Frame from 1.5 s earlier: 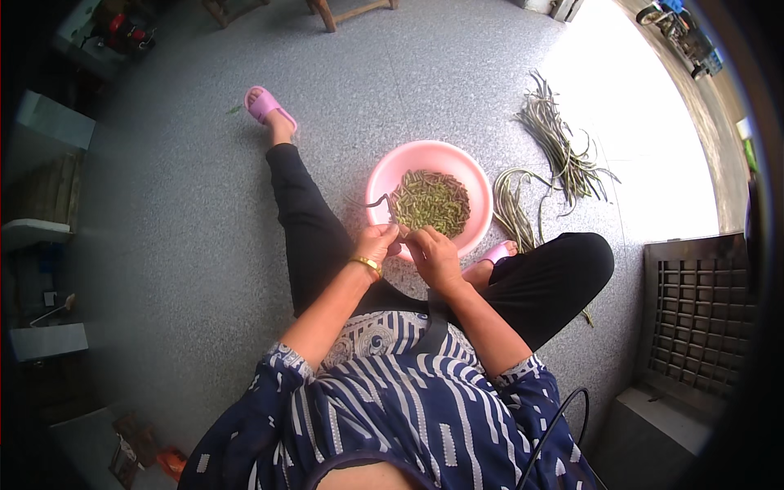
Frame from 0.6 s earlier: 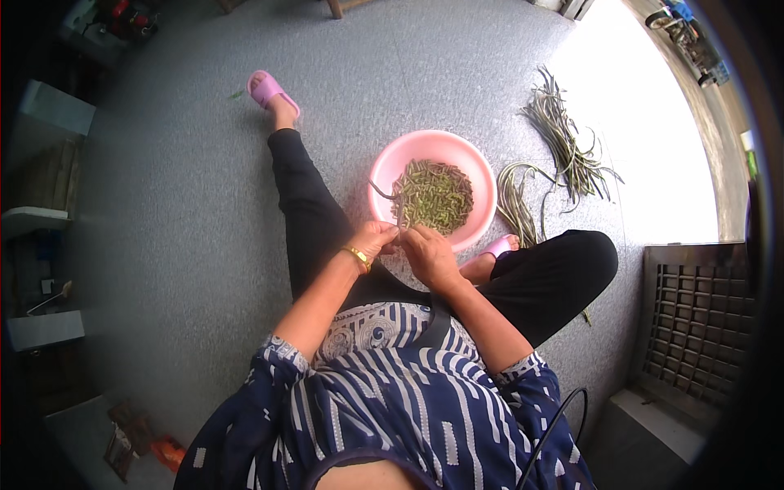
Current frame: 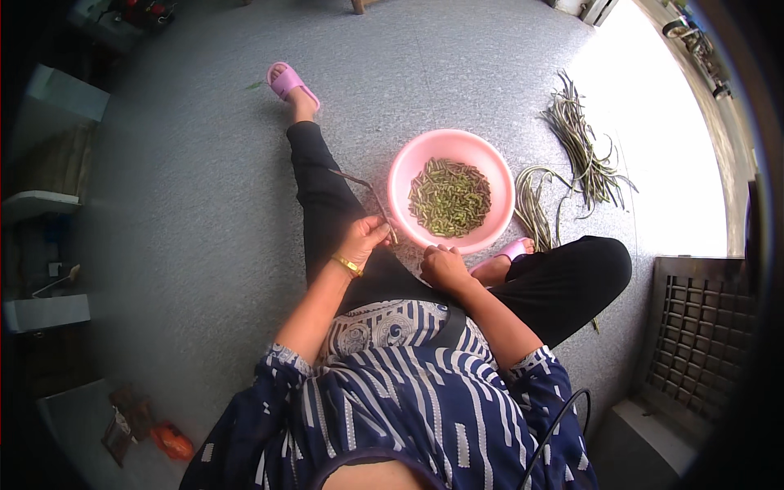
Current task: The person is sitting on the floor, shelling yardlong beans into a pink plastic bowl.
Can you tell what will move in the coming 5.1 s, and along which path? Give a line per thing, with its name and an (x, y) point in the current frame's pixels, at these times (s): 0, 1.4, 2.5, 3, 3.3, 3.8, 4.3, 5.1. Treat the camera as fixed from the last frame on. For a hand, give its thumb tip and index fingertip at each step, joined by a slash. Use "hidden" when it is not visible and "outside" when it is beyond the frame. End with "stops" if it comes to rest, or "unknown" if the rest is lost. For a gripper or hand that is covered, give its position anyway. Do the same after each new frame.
yardlong bean: (375, 196) (386, 212) (409, 219) (419, 231) (398, 233) (421, 230) (413, 218) (401, 212)
left hand: (389, 225)/(395, 227) (410, 233)/(410, 230) (402, 236)/(402, 229) (414, 236)/(415, 228) (390, 212)/(393, 209) (417, 247)/(425, 240) (409, 221)/(413, 229) (400, 219)/(404, 222)
right hand: (425, 271)/(427, 270) (419, 239)/(412, 246) (427, 237)/(430, 235) (421, 240)/(428, 236) (415, 261)/(419, 260) (428, 229)/(421, 237) (413, 246)/(417, 252) (410, 252)/(412, 249)

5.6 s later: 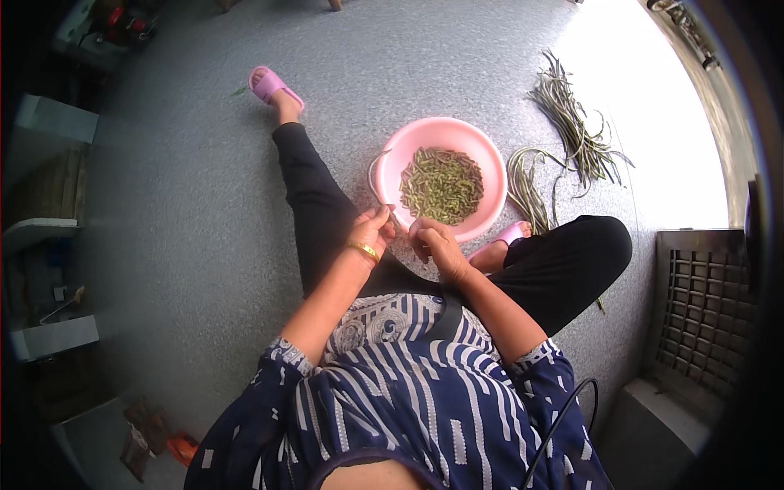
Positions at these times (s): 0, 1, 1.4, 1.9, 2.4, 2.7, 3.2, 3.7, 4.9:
yardlong bean: (372, 184) (408, 195) (422, 213) (423, 215) (420, 209) (419, 218) (420, 206) (403, 202) (403, 212)
left hand: (385, 206)/(391, 208) (406, 225)/(411, 230) (412, 225)/(420, 234) (414, 221)/(419, 231) (411, 241)/(409, 245) (419, 246)/(414, 240) (416, 216)/(424, 217) (406, 198)/(404, 199) (403, 204)/(405, 210)
right hand: (422, 223)/(413, 239) (436, 206)/(427, 221) (423, 215)/(423, 225) (427, 214)/(425, 222) (419, 235)/(425, 234) (428, 239)/(434, 241) (435, 226)/(431, 233) (426, 213)/(422, 233) (406, 238)/(414, 246)

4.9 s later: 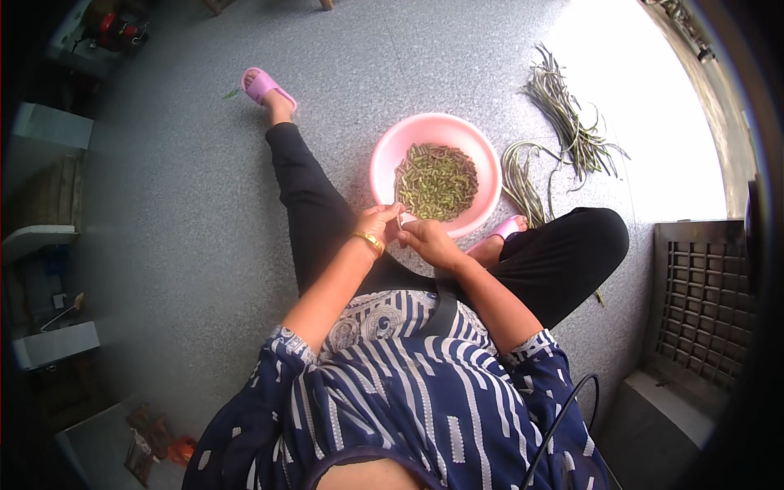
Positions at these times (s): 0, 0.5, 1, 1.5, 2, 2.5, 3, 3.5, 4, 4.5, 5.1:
left hand: (397, 201)/(399, 207) (396, 200)/(400, 204) (393, 198)/(398, 199) (388, 196)/(393, 192) (390, 200)/(396, 200) (372, 193)/(377, 193) (390, 205)/(395, 203) (388, 203)/(394, 201) (384, 203)/(388, 202) (397, 208)/(400, 207) (390, 207)/(395, 208)
right hand: (401, 234)/(409, 242) (415, 218)/(409, 232) (400, 237)/(403, 234) (413, 219)/(406, 234) (397, 238)/(404, 234) (410, 231)/(405, 243) (399, 235)/(402, 232) (409, 220)/(404, 234) (398, 241)/(401, 244) (404, 224)/(402, 226) (412, 221)/(409, 230)

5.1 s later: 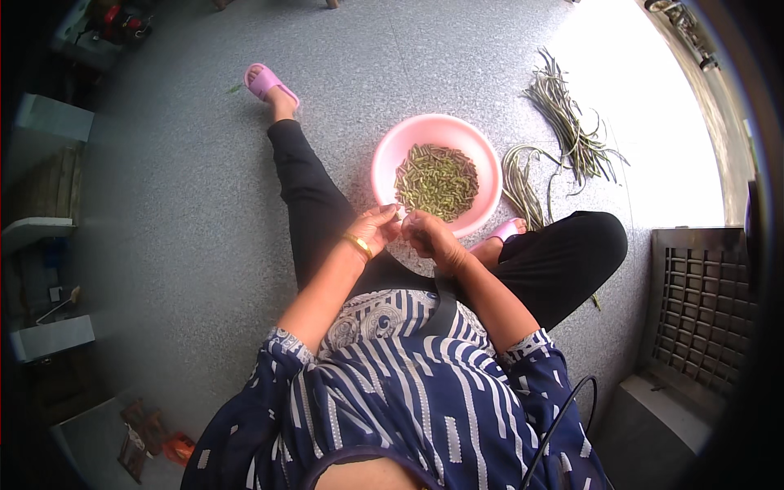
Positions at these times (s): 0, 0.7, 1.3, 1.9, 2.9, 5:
yardlong bean: hidden hidden hidden (524, 193) (555, 150) (368, 31)
left hand: (391, 206)/(395, 207) (415, 213)/(409, 211) (418, 247)/(422, 241) (421, 257)/(425, 253) (435, 209)/(444, 217) (345, 12)/(353, 14)
right hand: (413, 221)/(409, 230) (417, 214)/(415, 217) (460, 174)/(451, 175) (523, 197)/(531, 193) (562, 150)/(566, 157) unknown

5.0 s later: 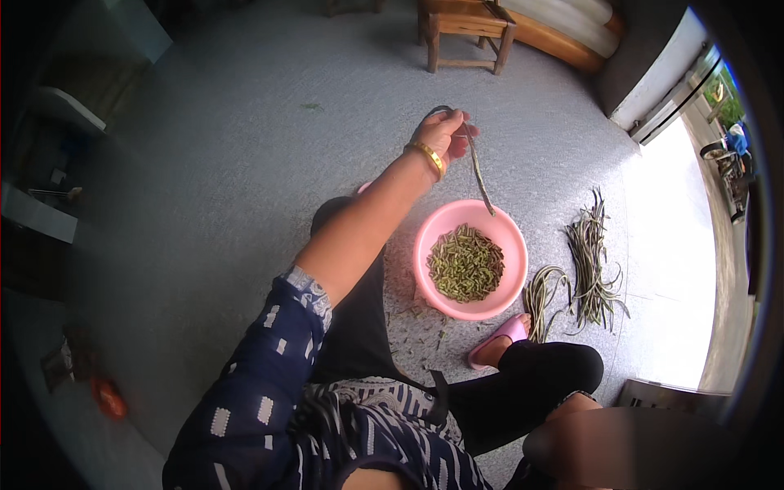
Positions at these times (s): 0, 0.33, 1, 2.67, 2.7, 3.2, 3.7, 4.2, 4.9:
yardlong bean: (470, 141) (471, 142) (483, 160) (468, 160) (469, 161) (486, 162) (481, 167) (493, 176) (495, 176)
left hand: (460, 112)/(465, 118) (473, 116)/(479, 122) (476, 127)/(480, 132) (462, 132)/(468, 137) (463, 132)/(469, 137) (482, 140)/(485, 147) (479, 148)/(482, 154) (493, 161)/(495, 166) (498, 163)/(499, 170)

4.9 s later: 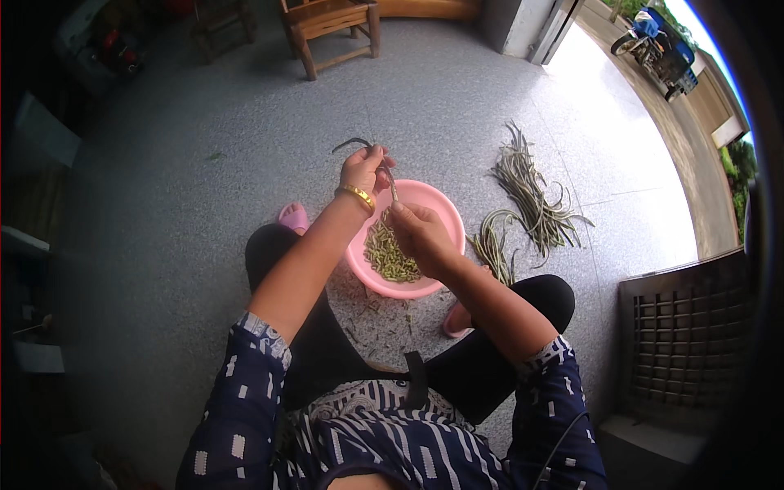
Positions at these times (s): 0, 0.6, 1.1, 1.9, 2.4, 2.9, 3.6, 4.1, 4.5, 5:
left hand: (379, 146)/(384, 150) (377, 148)/(380, 154) (384, 149)/(388, 157) (392, 157)/(394, 166) (383, 156)/(386, 158) (383, 152)/(385, 156) (383, 156)/(386, 161) (387, 157)/(390, 161) (379, 153)/(382, 160) (391, 159)/(394, 166)
right hand: (401, 204)/(399, 223) (395, 233)/(395, 240) (400, 204)/(394, 220) (415, 198)/(403, 217) (394, 222)/(398, 225) (412, 205)/(407, 222) (411, 228)/(407, 234) (410, 205)/(404, 225) (399, 235)/(398, 246) (411, 204)/(401, 223)

